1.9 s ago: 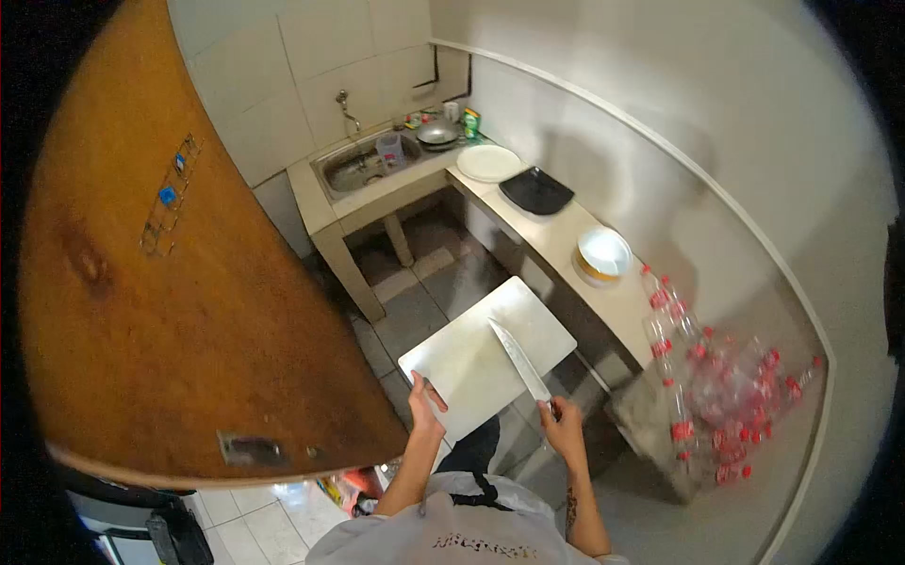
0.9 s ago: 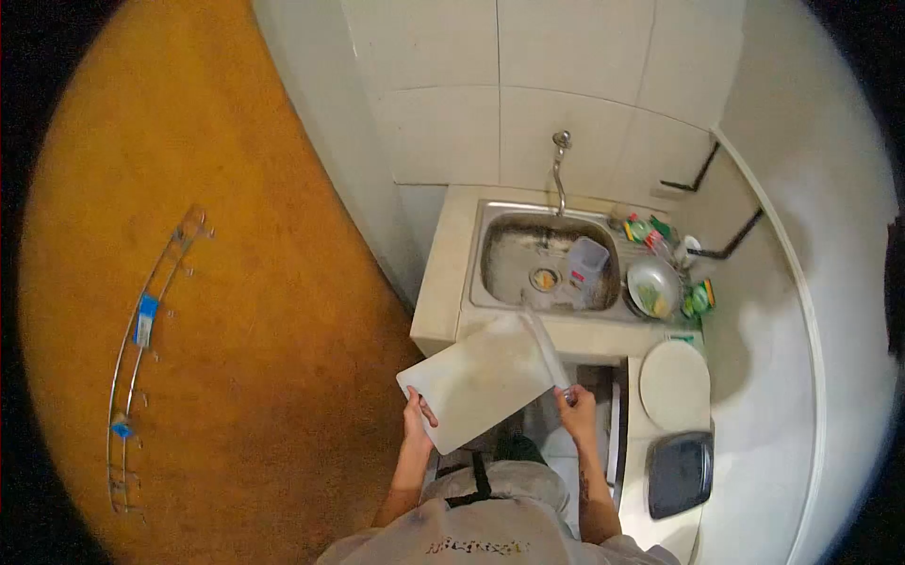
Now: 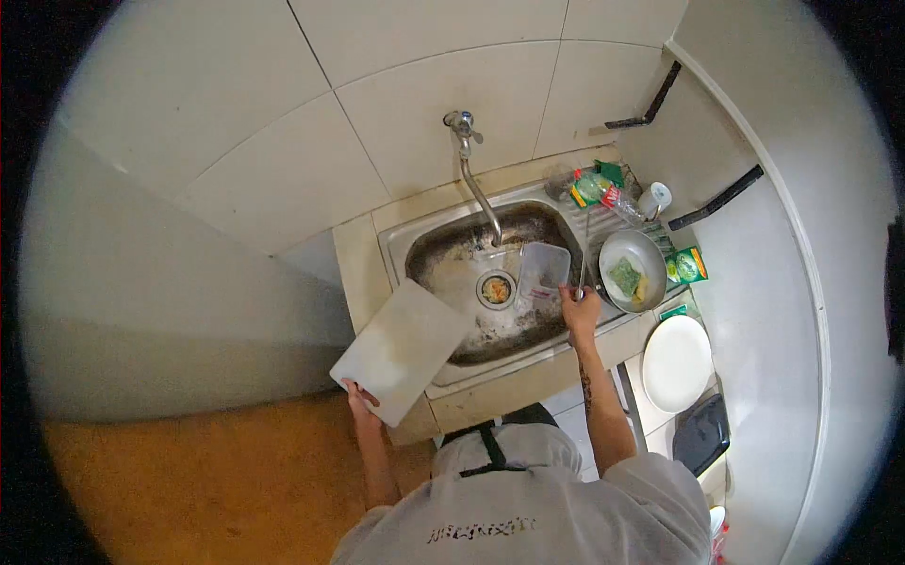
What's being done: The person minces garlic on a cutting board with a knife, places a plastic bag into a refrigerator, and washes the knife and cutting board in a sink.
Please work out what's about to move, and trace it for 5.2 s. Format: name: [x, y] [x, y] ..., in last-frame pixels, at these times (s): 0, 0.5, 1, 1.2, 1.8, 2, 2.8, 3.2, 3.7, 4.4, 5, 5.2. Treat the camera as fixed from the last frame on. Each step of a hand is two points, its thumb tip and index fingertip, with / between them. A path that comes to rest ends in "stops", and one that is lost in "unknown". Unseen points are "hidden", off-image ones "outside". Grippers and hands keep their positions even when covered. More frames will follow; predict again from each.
white cutting board: [402, 350] [405, 347] [419, 330] stops
kitchen knife: [584, 257] [569, 259] [571, 257] [573, 247] [531, 277] [522, 280] [514, 282] [492, 268] [491, 255] [492, 274] [482, 273] [480, 270]
clear plastic container: [543, 271] [540, 267] [539, 260] [542, 252] stops
left hand: [342, 378]/[363, 386] [353, 375]/[346, 374] [422, 310]/[421, 303] [480, 273]/[487, 275] [483, 149]/[480, 133] [492, 137]/[490, 128] [504, 115]/[494, 111] [452, 183]/[446, 178] [501, 247]/[505, 254] [502, 225]/[506, 246] [463, 237]/[466, 253] [457, 250]/[456, 252]
right hand: [569, 285]/[577, 294] [559, 276]/[562, 280] [558, 277]/[555, 286] [567, 278]/[570, 289] [543, 314]/[552, 314] [535, 317]/[544, 312] [524, 313]/[536, 303] [511, 304]/[517, 293] [490, 277]/[497, 270] [498, 300]/[507, 287] [488, 287]/[487, 293] [482, 275]/[480, 285]

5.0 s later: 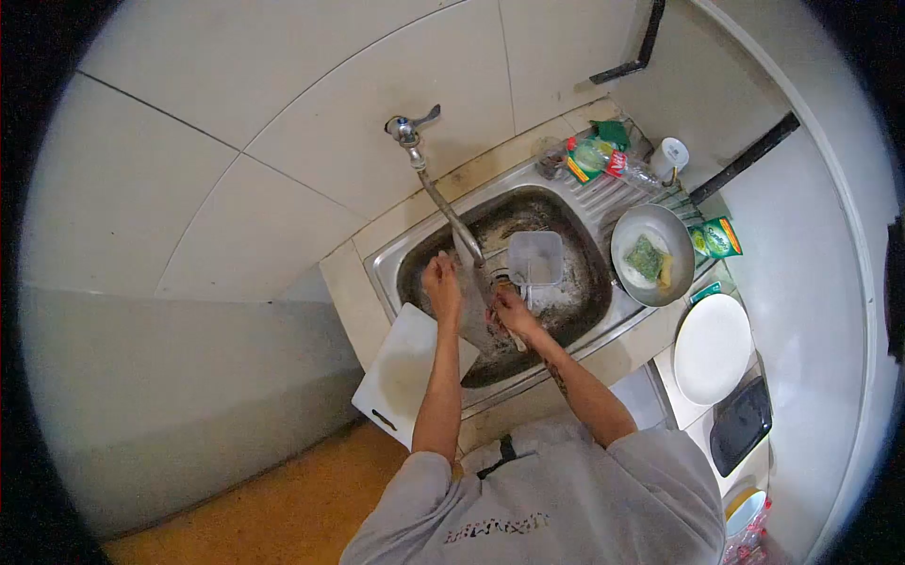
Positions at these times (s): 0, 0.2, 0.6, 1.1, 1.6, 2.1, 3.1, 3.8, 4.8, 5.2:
kitchen knife: [481, 282] [478, 279] [489, 278] [501, 296] [508, 296] [467, 263] [484, 279] [502, 287] [502, 284] [487, 275]
left hand: [445, 254]/[453, 271] [442, 270]/[443, 270] [493, 284]/[492, 286] [478, 267]/[477, 262] [476, 261]/[476, 254] [474, 277]/[483, 285] [472, 252]/[477, 270] [454, 232]/[464, 249] [486, 267]/[503, 273] [475, 257]/[486, 259]
right hand: [489, 297]/[490, 303] [481, 284]/[482, 294] [494, 286]/[493, 295] [511, 305]/[510, 317] [527, 319]/[531, 330] [486, 300]/[487, 275] [496, 313]/[496, 302] [522, 326]/[527, 319] [514, 318]/[516, 310] [521, 318]/[525, 316]

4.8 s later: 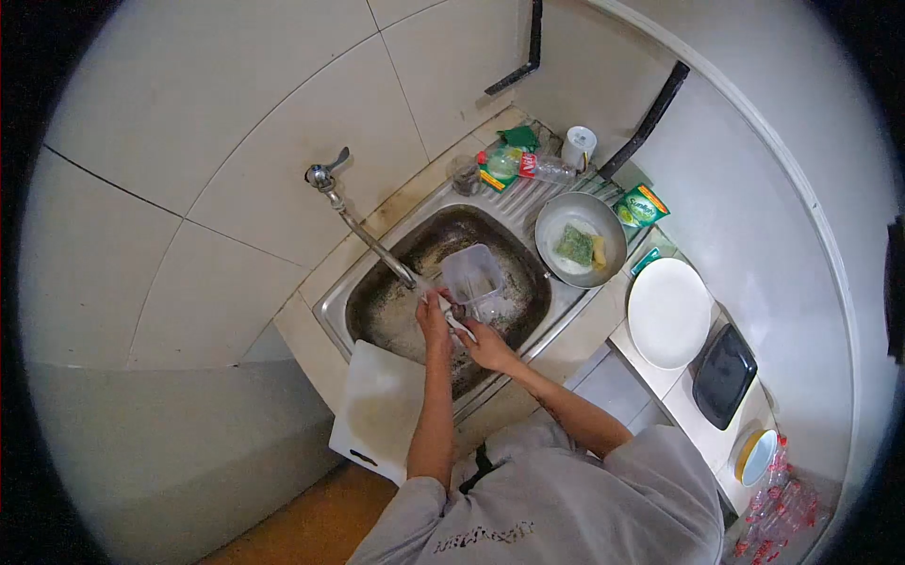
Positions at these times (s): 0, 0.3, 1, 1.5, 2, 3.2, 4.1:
kitchen knife: [440, 302] [425, 297] [382, 315] [416, 292] [419, 293] [421, 310] [426, 302]
green scouring pad: [574, 244] [574, 244] [574, 244] [574, 244] [570, 242] [428, 297] [430, 307]
left hand: [422, 290]/[440, 292] [411, 282]/[421, 283] [380, 307]/[390, 314] [411, 275]/[422, 287] [417, 286]/[420, 285] [410, 311]/[423, 319] [407, 306]/[424, 306]
right hand: [457, 330]/[459, 323] [464, 329]/[468, 327] [394, 285]/[399, 294] [458, 295]/[460, 299] [579, 253]/[572, 232] [438, 301]/[432, 290] [431, 308]/[429, 301]

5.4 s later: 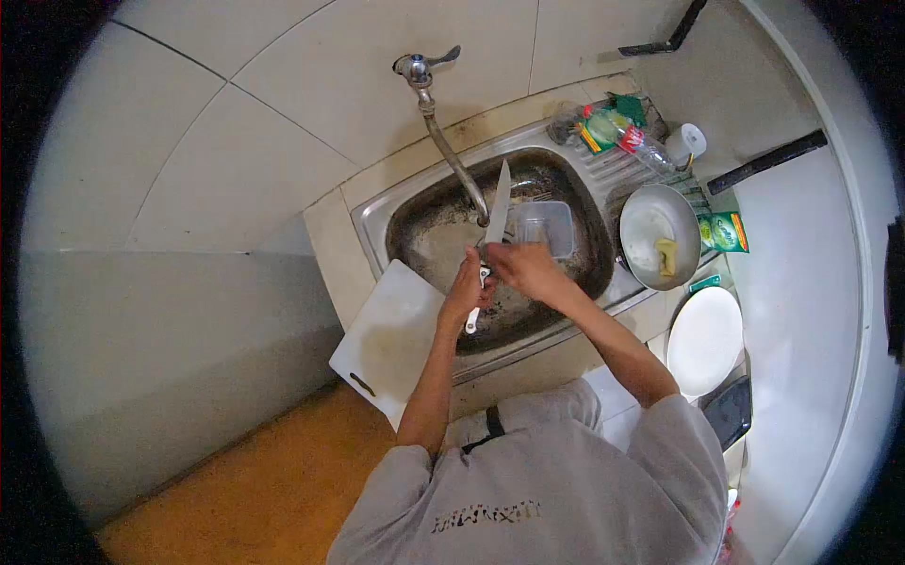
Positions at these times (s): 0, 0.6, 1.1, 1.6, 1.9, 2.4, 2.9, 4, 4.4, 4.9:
kitchen knife: [491, 244] [491, 245] [495, 252] [488, 259] [485, 261] [488, 264] [497, 266] [488, 268] [479, 248] [488, 223]
green scouring pad: [488, 254] [484, 254] [495, 223] [491, 234] [489, 234] [495, 236] [517, 208] [540, 242] [582, 262] [584, 274]
left hand: [468, 242]/[492, 266] [471, 251]/[491, 268] [485, 259]/[497, 269] [485, 270]/[484, 269] [483, 274]/[482, 280] [484, 283]/[488, 287] [490, 291]/[490, 303] [481, 290]/[485, 296] [476, 258]/[477, 256] [489, 225]/[494, 242]
right hand: [496, 261]/[493, 245] [490, 261]/[489, 251] [499, 224]/[503, 217] [495, 236]/[497, 228] [491, 243]/[494, 236] [497, 237]/[499, 232] [510, 215]/[513, 209] [528, 227]/[534, 227] [580, 238]/[584, 241] [576, 251]/[586, 260]

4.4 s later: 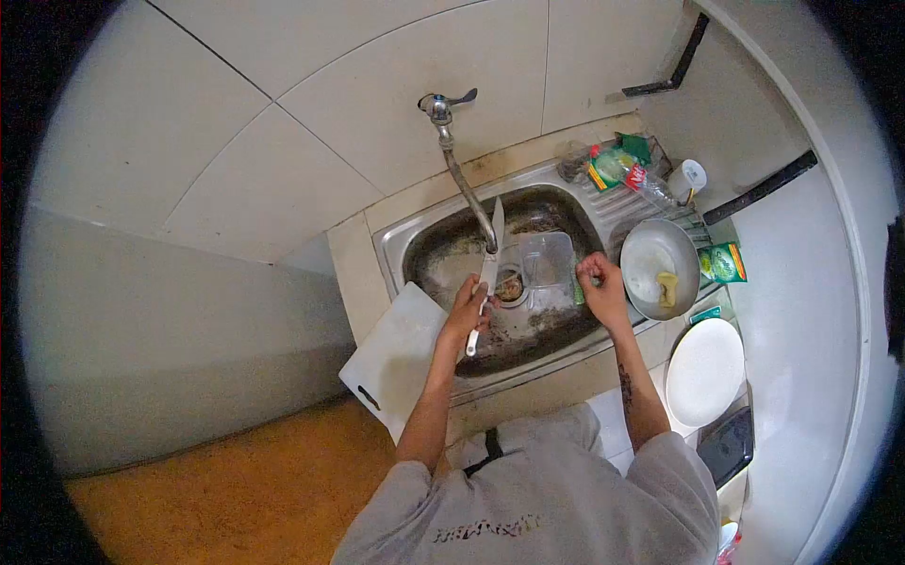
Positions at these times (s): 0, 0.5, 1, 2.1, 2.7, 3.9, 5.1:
kitchen knife: [488, 274] [497, 251] [487, 293] [506, 269] [508, 282] [505, 291] [508, 295]
green scouring pad: [580, 288] [580, 298] [579, 308] [534, 289] [516, 261] [514, 256] [520, 250]
left hand: [484, 283]/[486, 282] [498, 253]/[502, 270] [483, 302]/[487, 307] [502, 287]/[498, 272] [503, 299]/[506, 291] [496, 308]/[503, 313] [499, 311]/[505, 317]
right hand: [580, 268]/[584, 270] [576, 279]/[585, 287] [576, 293]/[583, 298] [533, 282]/[535, 272] [513, 269]/[522, 261] [508, 268]/[515, 266] [525, 256]/[524, 253]

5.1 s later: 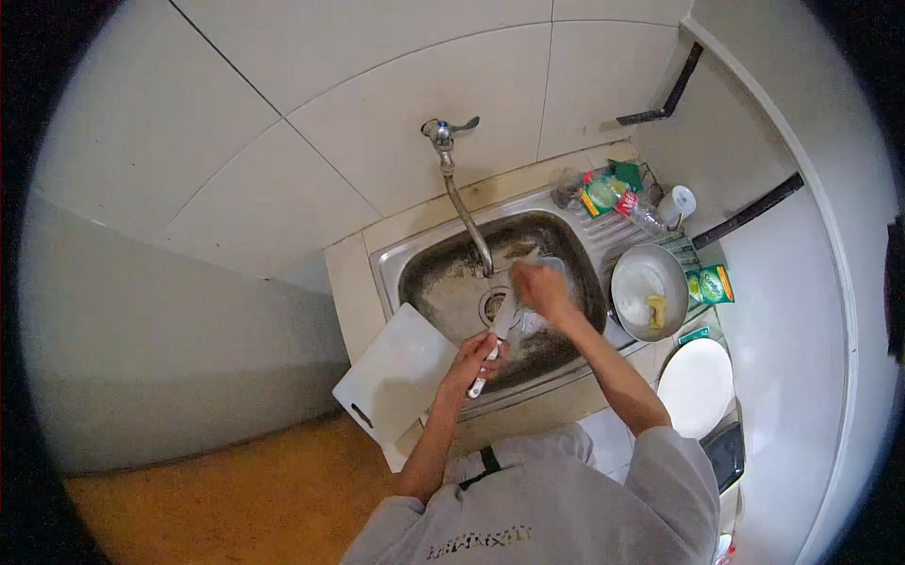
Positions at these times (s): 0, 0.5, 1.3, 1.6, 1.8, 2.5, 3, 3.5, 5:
kitchen knife: [503, 318] [499, 317] [500, 319] [496, 320] [499, 317] [490, 290] [488, 303] [498, 296] [475, 277]
green scouring pad: [515, 274] [507, 284] [521, 262] [510, 280] [513, 281] [650, 303] [637, 314] stops
left hand: [494, 333]/[500, 339] [491, 336]/[497, 342] [486, 342]/[493, 348] [485, 345]/[492, 350] [490, 339]/[497, 343] [487, 294]/[497, 300] [483, 298]/[495, 301] [502, 289]/[502, 290] [451, 266]/[462, 269]
right hand: [520, 281]/[519, 277] [513, 288]/[512, 282] [521, 263]/[523, 263] [507, 282]/[513, 281] [512, 276]/[517, 276] [650, 291]/[654, 292] [508, 338]/[512, 341] [527, 336]/[526, 348] [493, 295]/[493, 299]

